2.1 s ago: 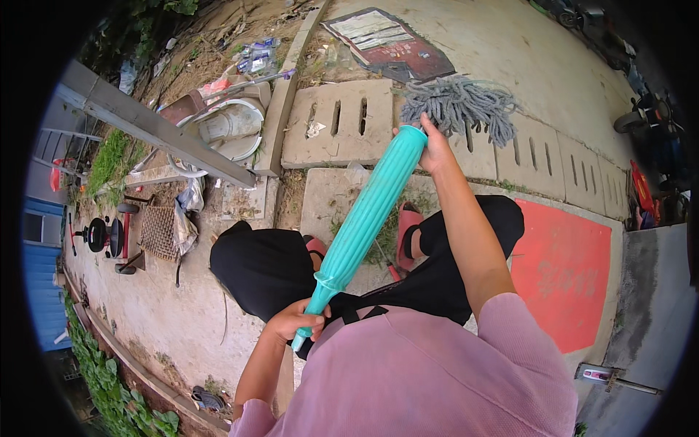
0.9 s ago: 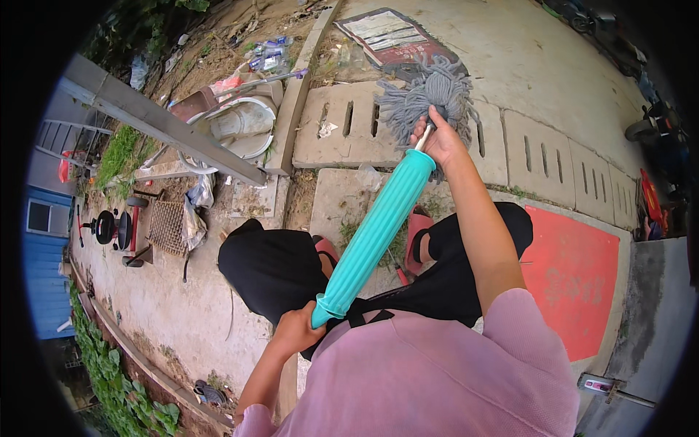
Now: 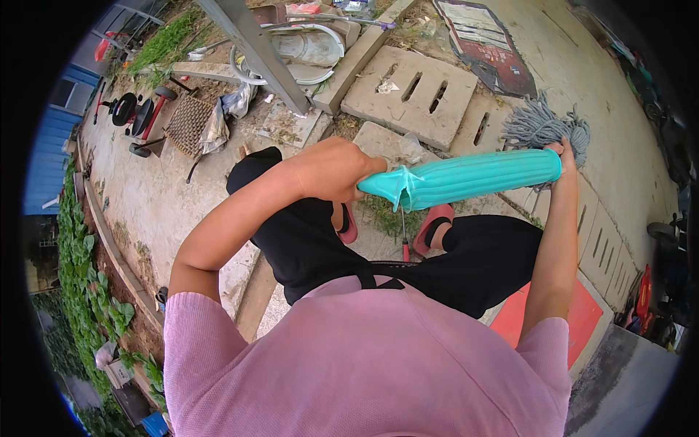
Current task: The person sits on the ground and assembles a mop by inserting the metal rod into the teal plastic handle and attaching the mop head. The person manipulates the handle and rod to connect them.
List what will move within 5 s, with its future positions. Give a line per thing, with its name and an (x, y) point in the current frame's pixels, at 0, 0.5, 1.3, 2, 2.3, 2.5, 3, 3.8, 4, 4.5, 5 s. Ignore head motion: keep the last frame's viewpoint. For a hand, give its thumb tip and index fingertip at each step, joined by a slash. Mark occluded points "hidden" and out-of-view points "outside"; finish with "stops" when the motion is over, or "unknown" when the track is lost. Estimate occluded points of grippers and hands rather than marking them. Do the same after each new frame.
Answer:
mop with teal sleeve and gray strings: (481, 175) (462, 187) (455, 193) (456, 143) (461, 151) (465, 163) (461, 122) (464, 109) (481, 103) (452, 76) (431, 75)
left hand: (360, 193)/(369, 177) (362, 238)/(372, 230) (378, 267)/(380, 254) (363, 175)/(364, 156) (380, 178)/(375, 162) (391, 203)/(387, 193) (383, 163)/(375, 160) (382, 106)/(390, 86) (387, 102)/(402, 69) (367, 79)/(361, 48) (354, 101)/(343, 82)
right hand: (560, 133)/(560, 148) (528, 139)/(521, 146) (495, 138)/(491, 145) (537, 121)/(532, 126) (544, 117)/(539, 122) (543, 115)/(541, 121) (556, 108)/(555, 122) (534, 115)/(526, 109) (518, 109)/(510, 104) (499, 95)/(493, 92) (534, 88)/(508, 80)

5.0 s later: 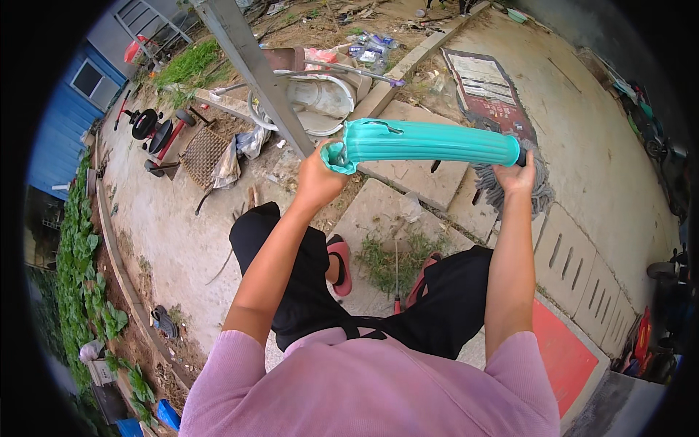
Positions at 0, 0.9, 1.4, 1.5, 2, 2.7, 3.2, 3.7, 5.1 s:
mop with teal sleeve and gray strings: (428, 142) (411, 164) (422, 170) (427, 169) (442, 172) (394, 143) (382, 142) (388, 147) (346, 133)
left hand: (353, 167)/(344, 147) (322, 189)/(321, 169) (334, 188)/(332, 184) (335, 181)/(332, 176) (349, 191)/(344, 179) (323, 174)/(313, 165) (295, 156)/(288, 145) (329, 138)/(319, 131) (282, 241)/(287, 230)
right hand: (529, 149)/(505, 142) (528, 144)/(523, 146) (535, 144)/(532, 150) (542, 149)/(539, 158) (535, 160)/(526, 165) (455, 179)/(461, 167) (469, 183)/(474, 175) (417, 212)/(418, 203) (433, 162)/(440, 161)

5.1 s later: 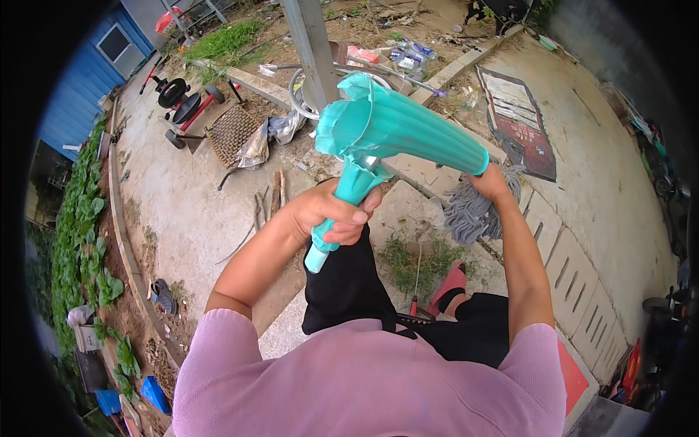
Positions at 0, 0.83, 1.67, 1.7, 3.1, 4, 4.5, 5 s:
mop with teal sleeve and gray strings: (410, 129) (453, 122) (477, 165) (473, 162) (446, 169) (458, 162) (491, 197) (468, 162)
left hand: (358, 215)/(359, 206) (359, 123)/(357, 115) (416, 180)/(411, 170) (417, 178)/(411, 168) (337, 111)/(341, 105) (355, 134)/(353, 125) (361, 176)/(369, 165) (354, 166)/(358, 158)
right hand: (473, 172)/(479, 172) (501, 183)/(507, 181) (513, 204)/(516, 201) (506, 206)/(509, 203) (496, 213)/(500, 203) (510, 204)/(515, 199) (557, 206)/(558, 201) (554, 186)/(554, 180)

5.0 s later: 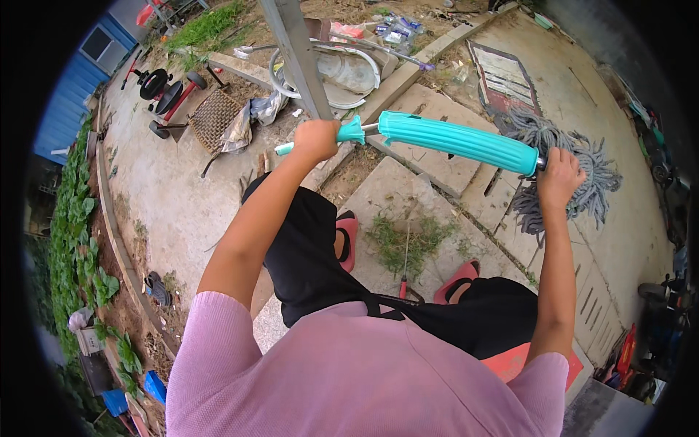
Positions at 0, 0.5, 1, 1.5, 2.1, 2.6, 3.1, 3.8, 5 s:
mop with teal sleeve and gray strings: (453, 139) (437, 120) (449, 153) (474, 144) (451, 152) (450, 155) (473, 139) (435, 168) (421, 213)
left hand: (332, 147)/(336, 138) (416, 136)/(409, 135) (324, 146)/(331, 139) (360, 145)/(363, 130) (374, 152)/(373, 136) (400, 163)/(397, 152) (343, 138)/(347, 127) (361, 87)/(363, 82) (396, 99)/(411, 95)
right hand: (546, 166)/(547, 159) (451, 181)/(457, 170) (520, 180)/(520, 176) (544, 169)/(545, 163) (481, 193)/(487, 180) (457, 210)/(467, 193) (547, 173)/(549, 151) (466, 199)/(475, 163) (425, 224)/(423, 175)

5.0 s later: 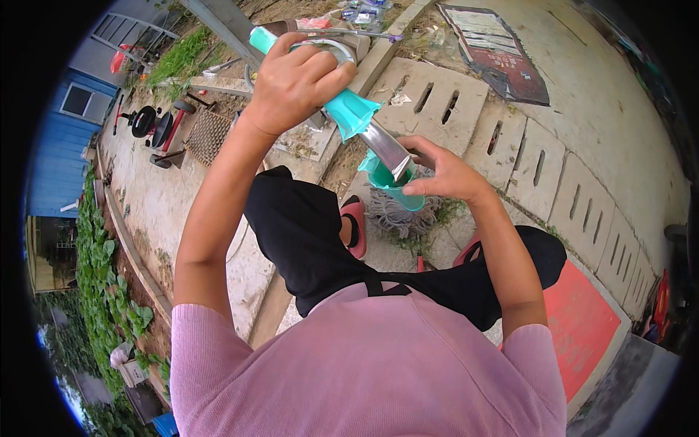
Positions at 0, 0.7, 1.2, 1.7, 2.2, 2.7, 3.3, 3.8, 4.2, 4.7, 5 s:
mop with teal sleeve and gray strings: (395, 180) (398, 190) (389, 201) (404, 177) (420, 170) (441, 162) (448, 166) (451, 142) (465, 127) (450, 156) (451, 151)
left hand: (337, 76)/(348, 67) (334, 70)/(341, 64) (326, 63)/(334, 53) (351, 110)/(353, 107) (331, 100)/(327, 90) (394, 139)/(390, 126) (393, 42)/(394, 32) (352, 96)/(347, 86) (365, 83)/(365, 73) (345, 67)/(346, 56) outside
right hand: (405, 191)/(396, 142) (382, 179)/(390, 155) (380, 162)/(368, 158) (397, 113)/(403, 121) (418, 115)/(427, 119) (445, 117)/(450, 109) (429, 127)/(436, 124) (447, 107)/(453, 105) (455, 106)/(465, 105) (435, 128)/(444, 123) (434, 121)/(442, 118)

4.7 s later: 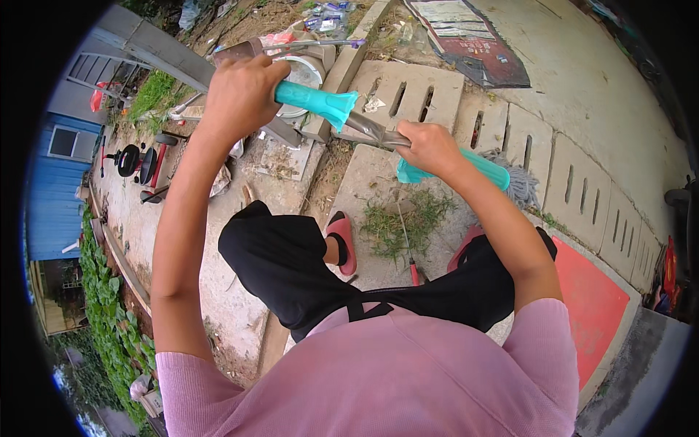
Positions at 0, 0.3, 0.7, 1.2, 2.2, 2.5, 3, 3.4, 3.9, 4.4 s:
mop with teal sleeve and gray strings: (421, 169) (417, 168) (426, 150) (434, 154) (394, 227) (397, 209) (377, 198) (416, 147) (439, 171) (418, 187)
left hand: (292, 95)/(292, 83) (310, 10)/outside (296, 101)/(292, 90) (366, 160)/(358, 156) (335, 74)/(325, 48) (281, 59)/(280, 44) (258, 40)/(258, 24) (351, 148)/(331, 129) (328, 107)/(324, 82) (366, 214)/(349, 208)
right hand: (404, 138)/(412, 132) (399, 133)/(407, 129) (415, 116)/(425, 110) (410, 111)/(422, 105) (353, 196)/(366, 187) (350, 166)/(354, 153) (346, 153)/(348, 153) (415, 85)/(413, 98) (421, 134)/(430, 135) (433, 184)/(443, 162)

